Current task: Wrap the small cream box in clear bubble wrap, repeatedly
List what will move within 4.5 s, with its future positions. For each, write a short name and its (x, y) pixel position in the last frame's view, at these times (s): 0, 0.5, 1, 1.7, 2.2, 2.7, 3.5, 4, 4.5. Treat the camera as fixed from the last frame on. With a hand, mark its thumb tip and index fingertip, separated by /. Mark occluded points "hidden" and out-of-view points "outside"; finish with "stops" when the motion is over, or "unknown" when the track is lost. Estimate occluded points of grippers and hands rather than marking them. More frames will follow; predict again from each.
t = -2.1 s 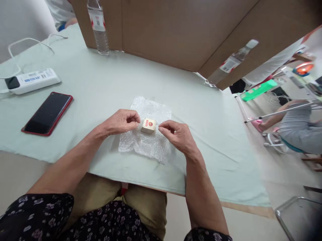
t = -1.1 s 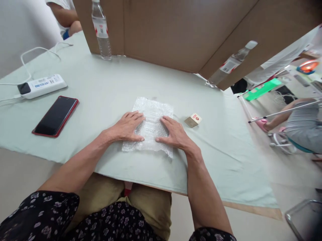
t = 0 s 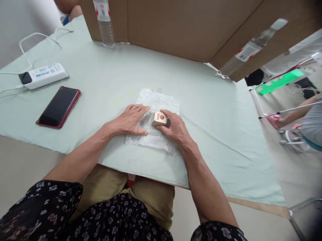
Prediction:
small cream box: (160, 119) (157, 120) (158, 120) (158, 121) (158, 121) (158, 121) (158, 121) (153, 123) (151, 121)
clear bubble wrap sheet: (155, 120) (155, 120) (155, 120) (155, 120) (158, 112) (157, 111) (156, 113) (157, 110) (154, 110)
left hand: (147, 133)/(152, 109) (147, 134)/(152, 110) (145, 133)/(152, 112) (147, 114)/(149, 109) (155, 120)/(147, 120) (154, 117)/(146, 118) (153, 119)/(148, 119) (153, 119)/(147, 119) (141, 116)/(140, 111)
right hand: (160, 123)/(162, 109) (155, 126)/(155, 113) (155, 125)/(155, 113) (160, 140)/(158, 144) (166, 116)/(165, 117) (165, 117)/(168, 116) (163, 118)/(169, 123) (155, 124)/(155, 124) (150, 125)/(148, 119)

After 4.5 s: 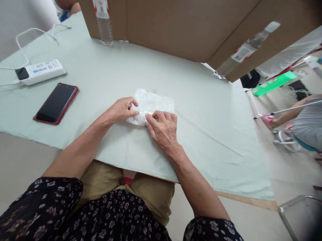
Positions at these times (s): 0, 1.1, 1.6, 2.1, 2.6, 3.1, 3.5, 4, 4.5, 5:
small cream box: (148, 117) hidden hidden hidden hidden (156, 120) (155, 119) (156, 120) hidden hidden
clear bubble wrap sheet: (151, 107) (152, 106) (152, 105) (156, 105) (160, 107) (162, 113) (162, 112) (162, 111) (157, 105) (157, 105)
left hand: (138, 112)/(137, 107) (141, 114)/(133, 115) (141, 110)/(135, 95) (146, 109)/(141, 107) (147, 118)/(151, 117) (151, 122)/(155, 120) (152, 122)/(156, 119) (152, 122)/(156, 119) (152, 121)/(156, 120) (154, 121)/(157, 110)
right hand: (147, 121)/(146, 116) (148, 122)/(146, 117) (147, 122)/(147, 116) (147, 122)/(149, 118) (159, 122)/(154, 121) (171, 120)/(177, 116) (170, 119)/(181, 114) (165, 119)/(173, 107) (156, 115)/(165, 102) (158, 123)/(159, 102)

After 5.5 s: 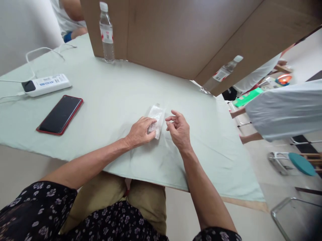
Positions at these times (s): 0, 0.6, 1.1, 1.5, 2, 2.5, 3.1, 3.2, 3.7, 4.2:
clear bubble wrap sheet: (156, 120) (156, 118) (156, 120) (156, 122) (158, 125) (155, 136) (155, 133) (155, 133) (153, 132) (153, 131)
left hand: (152, 131)/(156, 123) (152, 131)/(159, 127) (152, 132)/(159, 127) (152, 131)/(159, 126) (152, 130)/(153, 125) (151, 133)/(155, 127) (157, 135)/(154, 133) (157, 140)/(157, 133) (158, 136)/(156, 130) (157, 138)/(157, 130)
right hand: (168, 122)/(170, 111) (161, 120)/(160, 111) (156, 111)/(160, 111) (155, 110)/(157, 110) (157, 121)/(158, 126) (154, 139)/(150, 129) (155, 132)/(154, 130) (155, 132)/(155, 130) (165, 129)/(163, 126) (156, 134)/(154, 128)

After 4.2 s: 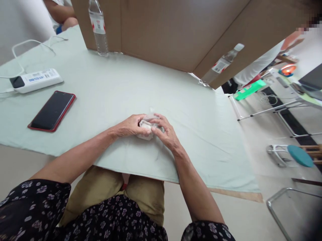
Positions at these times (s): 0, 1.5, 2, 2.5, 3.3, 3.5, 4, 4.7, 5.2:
small cream box: (146, 128) (147, 138) (147, 135) (147, 133) (149, 124) stops
clear bubble wrap sheet: (147, 126) (146, 135) (146, 135) (146, 134) (148, 125) stops
left hand: (152, 132)/(152, 124) (148, 133)/(151, 130) (148, 129)/(150, 129) (149, 124)/(149, 127) (148, 123)/(149, 117) (147, 123)/(148, 115) (144, 122)/(147, 115) (143, 122)/(147, 114) (141, 119)/(145, 113)
right hand: (150, 128)/(149, 123) (152, 121)/(152, 124) (152, 122)/(151, 125) (151, 128)/(147, 128) (148, 130)/(146, 123) (148, 129)/(147, 120) (147, 129)/(148, 117) (147, 128)/(146, 120) (148, 128)/(155, 112)

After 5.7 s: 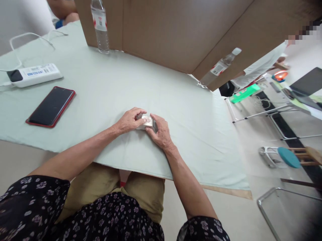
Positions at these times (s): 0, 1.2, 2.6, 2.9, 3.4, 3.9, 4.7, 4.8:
small cream box: (147, 122) (146, 125) (143, 131) (146, 126) stops
clear bubble wrap sheet: (147, 122) (146, 125) (149, 122) (147, 120) (152, 118) (152, 119) (148, 115) (147, 116)
left hand: (145, 120)/(146, 114) (143, 116)/(145, 112) (149, 119)/(149, 110) (146, 115)/(149, 111) (141, 109)/(141, 108) (149, 118)/(140, 114) (132, 111)/(133, 106) (130, 112)/(132, 105)
right hand: (146, 128)/(149, 114) (145, 130)/(149, 115) (162, 92)/(159, 94) (159, 104)/(160, 110) (167, 111)/(164, 116) (159, 111)/(158, 114) (168, 109)/(169, 107) (165, 112)/(167, 108)

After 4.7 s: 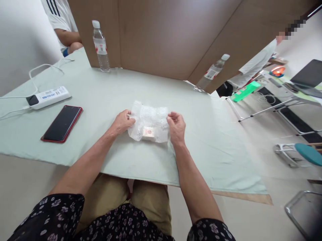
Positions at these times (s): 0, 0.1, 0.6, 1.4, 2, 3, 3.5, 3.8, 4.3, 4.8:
small cream box: (148, 133) (148, 133) (148, 133) (148, 133) (194, 132) (202, 138) (202, 138) (202, 138) (202, 137) (194, 134)
clear bubble wrap sheet: (148, 124) (148, 125) (148, 132) stops
left hand: (134, 121)/(134, 116) (132, 122)/(133, 116) (130, 121)/(133, 114) (136, 120)/(136, 107) (141, 143)/(144, 119) (145, 143)/(146, 125) (140, 145)/(143, 123) (140, 143)/(143, 123) (141, 135)/(143, 121) (141, 142)/(146, 125)
right hand: (167, 116)/(168, 114) (164, 120)/(166, 115) (162, 165)/(157, 168) (164, 126)/(167, 115) (193, 135)/(198, 126) (149, 143)/(152, 128) (160, 135)/(160, 128) (160, 135)/(159, 128) (192, 136)/(197, 125) (192, 138)/(194, 129)

